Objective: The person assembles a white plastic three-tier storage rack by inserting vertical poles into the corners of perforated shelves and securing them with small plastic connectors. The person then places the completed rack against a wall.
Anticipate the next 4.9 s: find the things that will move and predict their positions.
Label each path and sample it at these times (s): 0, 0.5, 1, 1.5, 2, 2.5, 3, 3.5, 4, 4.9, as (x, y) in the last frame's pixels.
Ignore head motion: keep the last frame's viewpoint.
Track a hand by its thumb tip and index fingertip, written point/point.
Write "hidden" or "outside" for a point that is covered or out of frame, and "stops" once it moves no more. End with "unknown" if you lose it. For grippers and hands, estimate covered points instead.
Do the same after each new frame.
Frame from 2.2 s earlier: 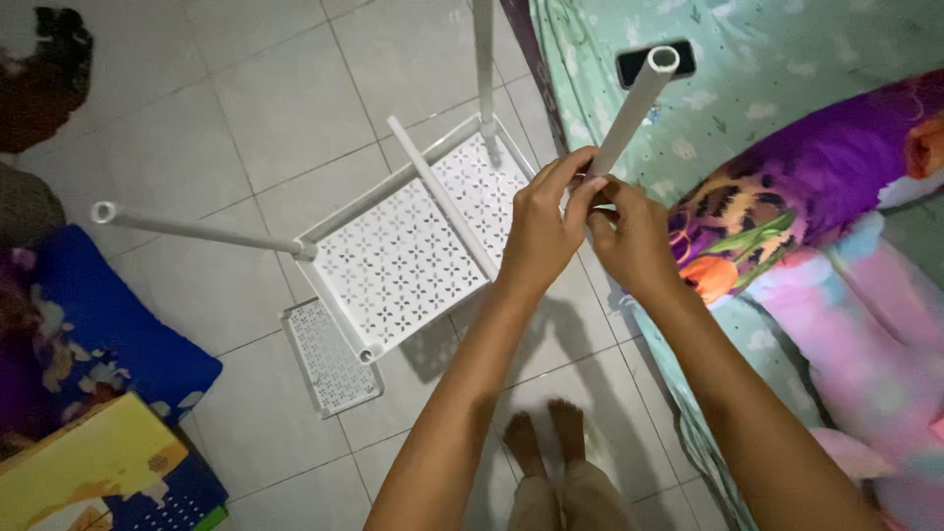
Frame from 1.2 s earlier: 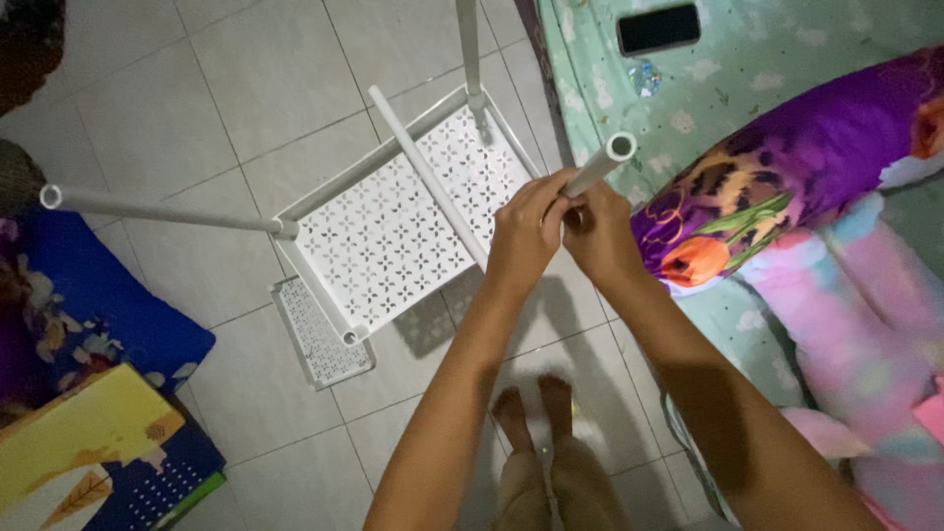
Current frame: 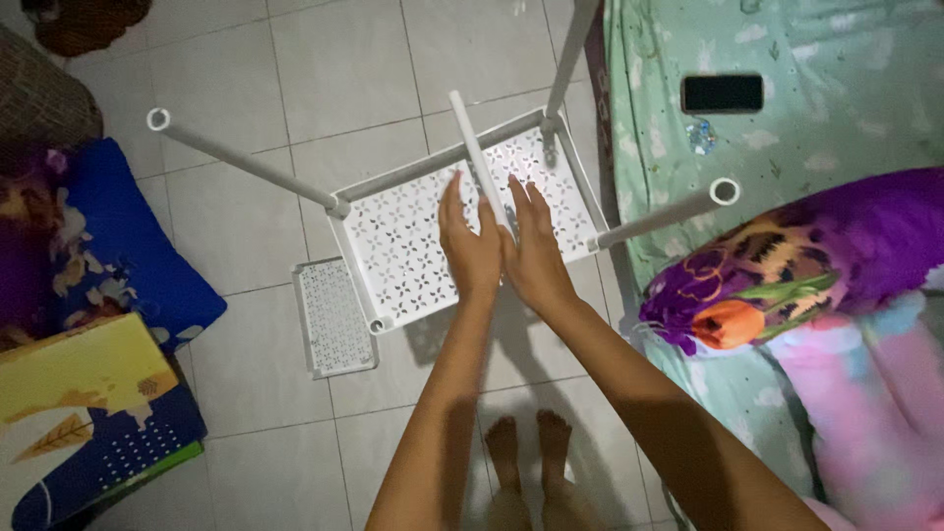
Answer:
white plastic pole: (481, 167) (458, 158) (382, 189) (334, 263) (346, 278) (356, 281) (362, 290) (383, 314) (374, 318) (385, 323)
left hand: (481, 203)/(455, 174) (484, 216)/(466, 194) (397, 278)/(378, 242) (343, 319)/(324, 290) (351, 326)/(333, 300) (353, 322)/(335, 295) (350, 322)/(331, 302) (362, 330)/(349, 316) (358, 335)/(349, 310) (338, 285)/(353, 329)
right hand: (504, 229)/(517, 178) (482, 233)/(478, 198) (404, 288)/(393, 245) (359, 319)/(334, 298) (370, 324)/(348, 307) (385, 324)/(359, 309) (392, 326)/(376, 308) (405, 336)/(405, 329) (387, 328)/(387, 316) (386, 306)/(391, 319)

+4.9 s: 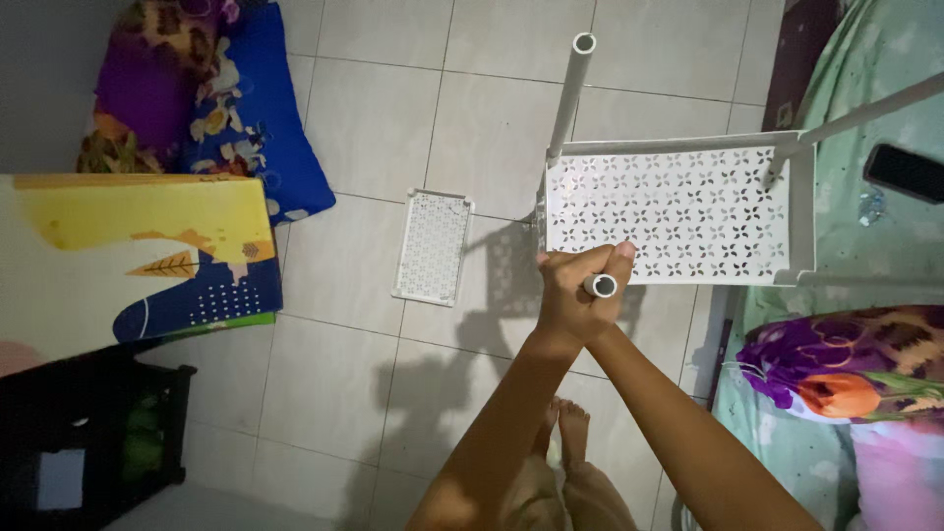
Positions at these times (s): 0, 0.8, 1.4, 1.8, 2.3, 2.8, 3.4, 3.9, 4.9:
white plastic pole: (592, 285) (586, 275) (582, 273) (584, 275) (579, 273) (572, 272) (569, 275) (571, 277) (564, 272)
left hand: (623, 243)/(606, 284) (618, 246)/(604, 285) (620, 246)/(595, 282) (619, 245)/(594, 282) (616, 246)/(591, 284) (618, 244)/(603, 276) (583, 287)/(572, 269) (559, 287)/(568, 272) (570, 288)/(566, 273)
right hand: (556, 265)/(553, 278) (604, 231)/(587, 217) (614, 242)/(594, 272) (616, 243)/(597, 273) (605, 245)/(598, 254) (571, 246)/(564, 262) (565, 289)/(566, 267) (560, 289)/(570, 276) (560, 279)/(565, 277)

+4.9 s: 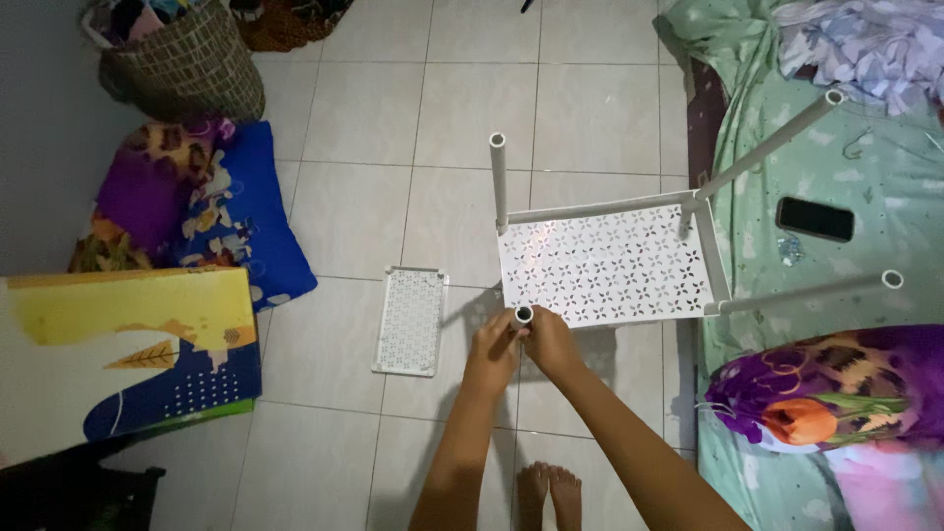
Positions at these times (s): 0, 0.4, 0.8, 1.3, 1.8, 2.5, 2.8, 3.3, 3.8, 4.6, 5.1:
white plastic pole: (522, 319) (525, 311) (536, 301) (549, 307) hidden hidden hidden hidden hidden hidden hidden
white perforated shelf tray with small hooks: (410, 322) (410, 322) (410, 322) (410, 322) (410, 322) (410, 322) (408, 319) (401, 333) (406, 332) (323, 295) (306, 228)
left hand: (527, 330)/(522, 317) (524, 329)/(520, 310) (529, 322)/(523, 313) (501, 345)/(492, 326) (370, 393)/(363, 375) (391, 363)/(361, 359) (406, 363)/(376, 366) (364, 361)/(338, 343) (353, 364)/(333, 344) (223, 343)/(198, 313) (146, 277)/(116, 228)
right hand: (522, 327)/(526, 324) (524, 326)/(531, 327) (527, 322)/(529, 320) (519, 331)/(529, 316) (441, 375)/(462, 345) (413, 303)/(405, 273) (428, 289)/(421, 259) (439, 302)/(445, 277) (464, 297)/(468, 293) (417, 252)/(420, 237) (468, 188)/(473, 173)

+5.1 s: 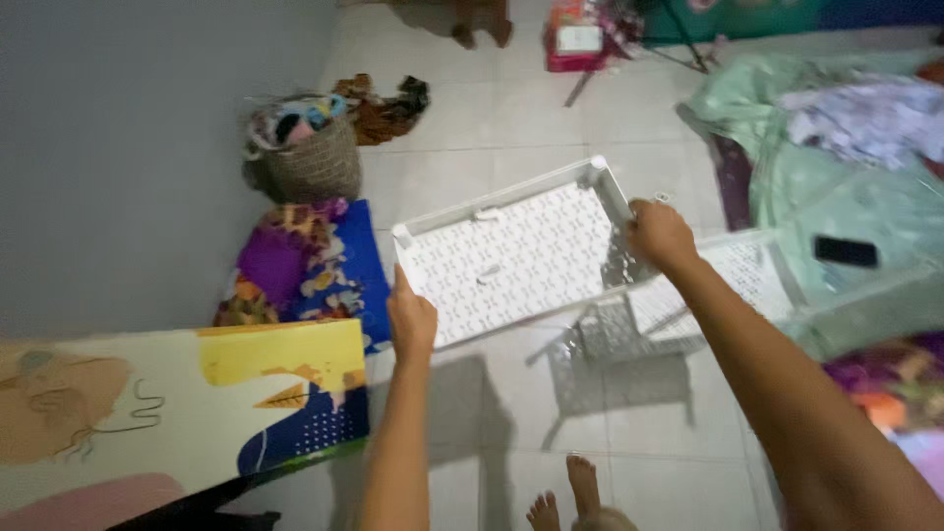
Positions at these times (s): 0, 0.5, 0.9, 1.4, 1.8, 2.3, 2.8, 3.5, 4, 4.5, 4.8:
white perforated shelf tray with small hooks: (516, 254) (687, 228) (799, 213) (799, 220) (790, 227) (786, 229) (783, 228) (773, 226) (784, 226) (767, 231) (759, 232)
left hand: (411, 291)/(392, 259) (548, 243)/(538, 198) (666, 231)/(650, 189) (686, 249)/(666, 208) (673, 256)/(650, 218) (671, 257)/(648, 221) (674, 260)/(648, 224) (672, 256)/(649, 221) (672, 258)/(652, 218) (652, 258)/(630, 256) (649, 261)/(629, 269)
right hand: (631, 221)/(630, 212) (840, 224)/(843, 218) outside (927, 202)/(922, 202) (911, 209)/(905, 206) (903, 209)/(901, 209) (898, 212)/(891, 210) (909, 213)/(871, 249) (919, 208)/(882, 262) stops

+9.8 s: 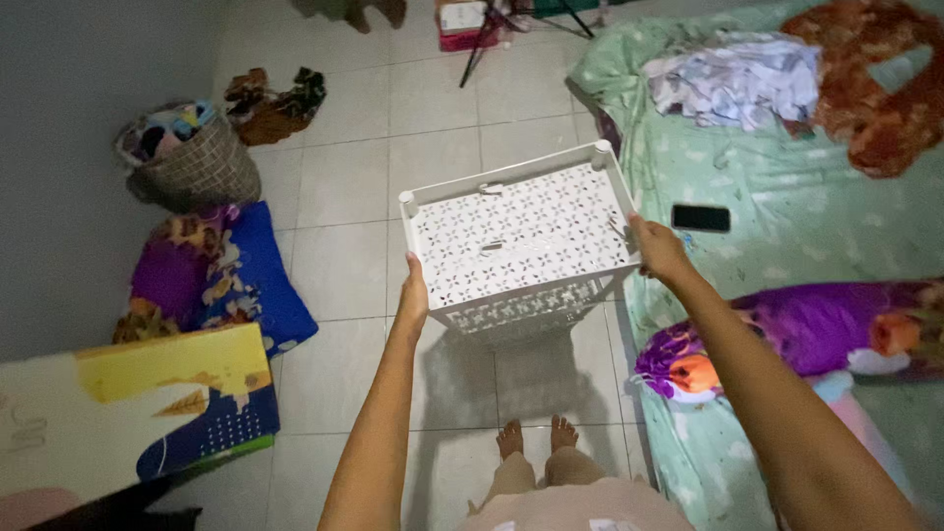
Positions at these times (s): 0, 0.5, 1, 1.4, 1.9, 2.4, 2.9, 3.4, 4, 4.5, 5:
left hand: (412, 258)/(430, 264) (438, 319)/(437, 301) (445, 313)/(443, 292) (436, 307)/(431, 281) (431, 248)/(423, 206) (429, 262)/(424, 215) (458, 232)/(455, 196) (619, 242)/(618, 210) (630, 267)/(647, 244) (624, 271)/(643, 241) (638, 274)/(643, 226)
right hand: (633, 214)/(635, 239) (475, 284)/(457, 257) (451, 307)/(417, 298) (420, 320)/(420, 296) (422, 283)/(441, 290) (418, 289)/(439, 287) (472, 264)/(484, 268) (616, 229)/(622, 214) (615, 281)/(602, 268) (609, 275)/(609, 277) (617, 276)/(610, 268)

